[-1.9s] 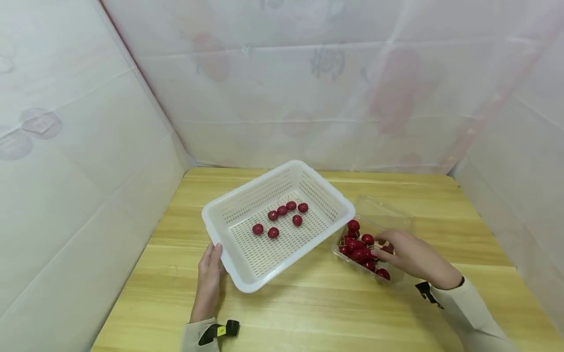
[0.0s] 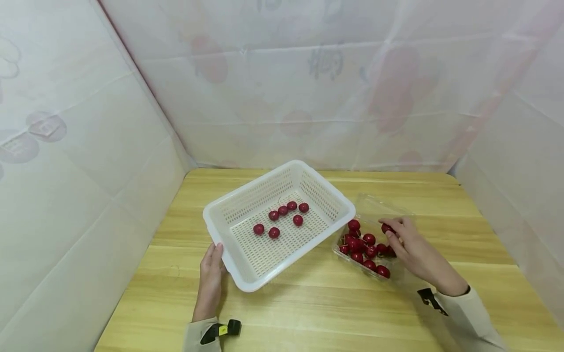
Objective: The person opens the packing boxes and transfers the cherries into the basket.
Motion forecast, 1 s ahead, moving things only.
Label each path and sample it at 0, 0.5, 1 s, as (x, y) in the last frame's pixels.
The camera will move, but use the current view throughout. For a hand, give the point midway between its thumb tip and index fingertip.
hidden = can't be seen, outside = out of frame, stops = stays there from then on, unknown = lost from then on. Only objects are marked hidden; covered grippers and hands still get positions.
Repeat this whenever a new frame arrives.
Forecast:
red cherry: (387, 229) (379, 209) hidden
right hand: (389, 229) (380, 210) unknown

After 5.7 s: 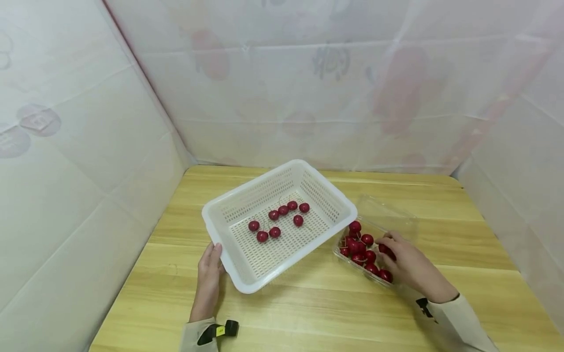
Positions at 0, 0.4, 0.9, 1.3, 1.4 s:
red cherry: (385, 248) (391, 244) (379, 210) (337, 194) hidden
right hand: (385, 251) (388, 247) (381, 213) (335, 199) unknown

